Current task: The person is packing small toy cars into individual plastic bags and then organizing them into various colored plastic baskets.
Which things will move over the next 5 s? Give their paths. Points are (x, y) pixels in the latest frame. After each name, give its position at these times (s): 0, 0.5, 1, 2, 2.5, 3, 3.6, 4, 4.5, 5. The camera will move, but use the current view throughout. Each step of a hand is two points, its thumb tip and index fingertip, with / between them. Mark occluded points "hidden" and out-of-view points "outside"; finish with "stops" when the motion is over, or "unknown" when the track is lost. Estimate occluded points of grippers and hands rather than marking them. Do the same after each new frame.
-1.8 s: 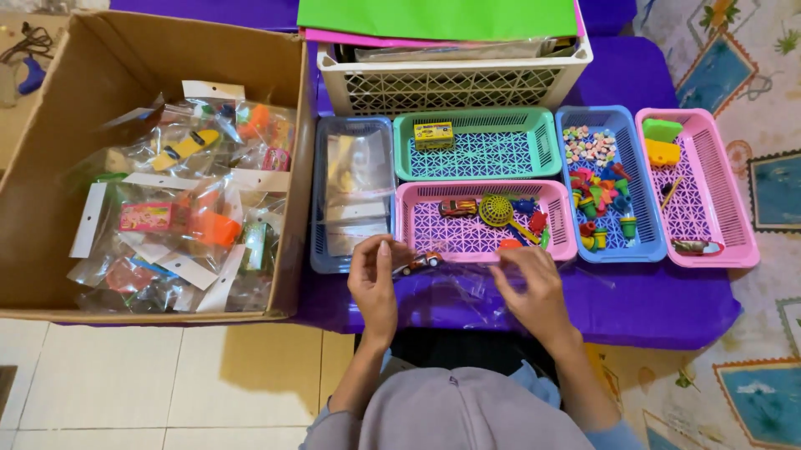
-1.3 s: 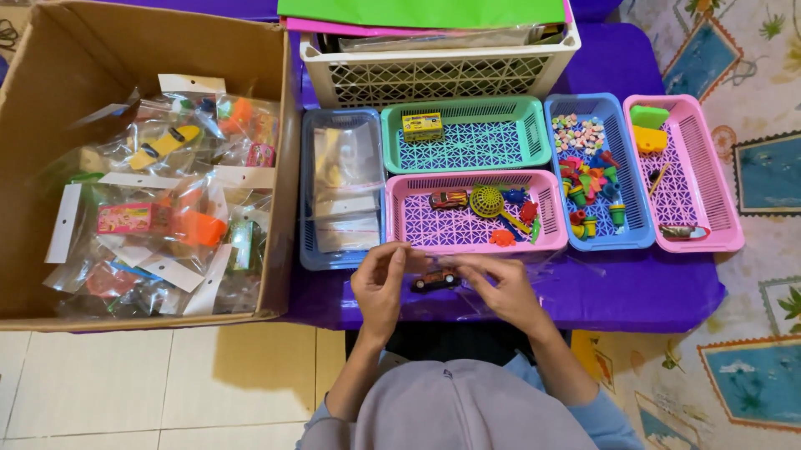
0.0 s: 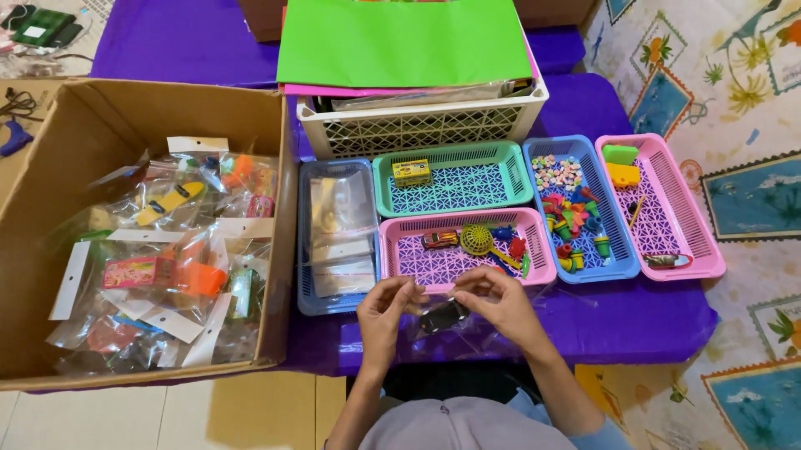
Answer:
toy car in clear plastic bag: (443, 315) (449, 299) (446, 301) (440, 313) (444, 311) (450, 313) (465, 302) (462, 285) (458, 293) (465, 303)
left hand: (409, 285)/(411, 279) (447, 311)/(437, 277) (448, 314)/(435, 279) (410, 277)/(422, 271) (409, 277)/(417, 269) (423, 278)/(426, 268) (433, 257)/(435, 243) (436, 256)/(443, 247) (435, 271)/(436, 260) (428, 270)/(438, 275)
right hand: (456, 296)/(455, 280) (466, 286)/(466, 275) (464, 295)/(473, 292) (463, 294)/(459, 284) (474, 276)/(466, 263) (477, 268)/(467, 259) (501, 252)/(489, 239) (503, 245)/(495, 236) (504, 265)/(492, 260) (506, 276)/(495, 277)

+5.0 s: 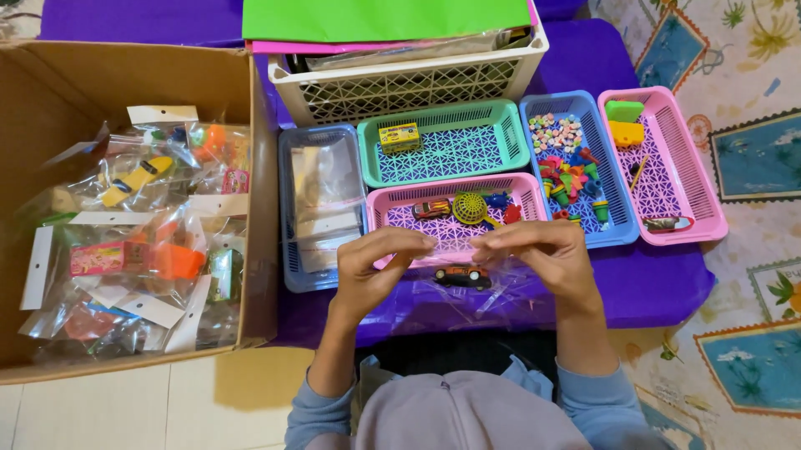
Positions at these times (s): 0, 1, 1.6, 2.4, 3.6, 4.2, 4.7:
toy car in clear plastic bag: (461, 275) (453, 267) (449, 256) (444, 255) (440, 256) (442, 263) (427, 267)
left hand: (421, 241)/(431, 247) (410, 242)/(426, 256) (416, 240)/(422, 231) (402, 235)/(420, 245) (397, 238)/(418, 250) (399, 247)/(414, 261) (383, 255)/(397, 269)
right hand: (504, 246)/(492, 247) (502, 237)/(492, 250) (500, 226)/(486, 212) (490, 232)/(480, 238) (494, 235)/(489, 249) (494, 238)/(490, 253) (482, 241)/(475, 256)

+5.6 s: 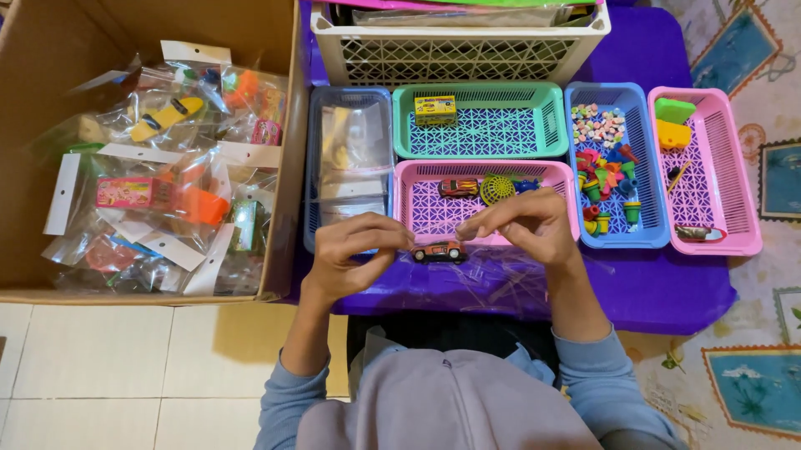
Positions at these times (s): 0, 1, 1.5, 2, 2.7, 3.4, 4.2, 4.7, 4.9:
toy car in clear plastic bag: (438, 250) (442, 250) (462, 263) (465, 274) (467, 290) (460, 296) (463, 295) (415, 257) (401, 247)
left hand: (395, 236)/(410, 252) (400, 221)/(411, 226) (445, 252)/(449, 233) (463, 268)/(463, 268) (459, 267)/(467, 263) (450, 258)/(460, 254) (468, 278)/(462, 232) (418, 263)/(387, 212) (386, 268)/(330, 217)
right hand: (498, 229)/(483, 242) (485, 215)/(476, 200) (486, 243)/(479, 227) (477, 270)/(475, 270) (501, 274)/(498, 269) (494, 270)/(483, 256) (499, 253)/(480, 246) (426, 267)/(415, 238) (405, 263)/(396, 228)

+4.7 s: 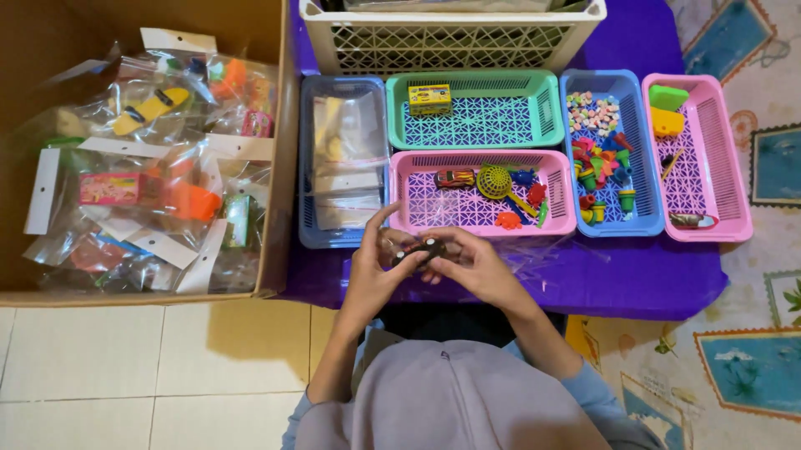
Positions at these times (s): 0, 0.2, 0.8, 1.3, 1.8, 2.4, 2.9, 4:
toy car in clear plastic bag: (419, 252) (405, 243) (373, 199) (258, 174) stops
left hand: (426, 257)/(396, 205) (394, 262)/(340, 209) (234, 281)/(224, 282) (231, 274)/(222, 271) (319, 261)/(328, 253) (337, 217)/(337, 201) (348, 218)/(342, 197) (340, 224)/(338, 215)
right hand: (434, 262)/(423, 232) (412, 258)/(405, 222) (373, 214)/(366, 181) (303, 208)/(278, 171) (366, 195)/(365, 192) (361, 190)/(354, 181) (359, 180)/(352, 180) (356, 198)/(352, 195)

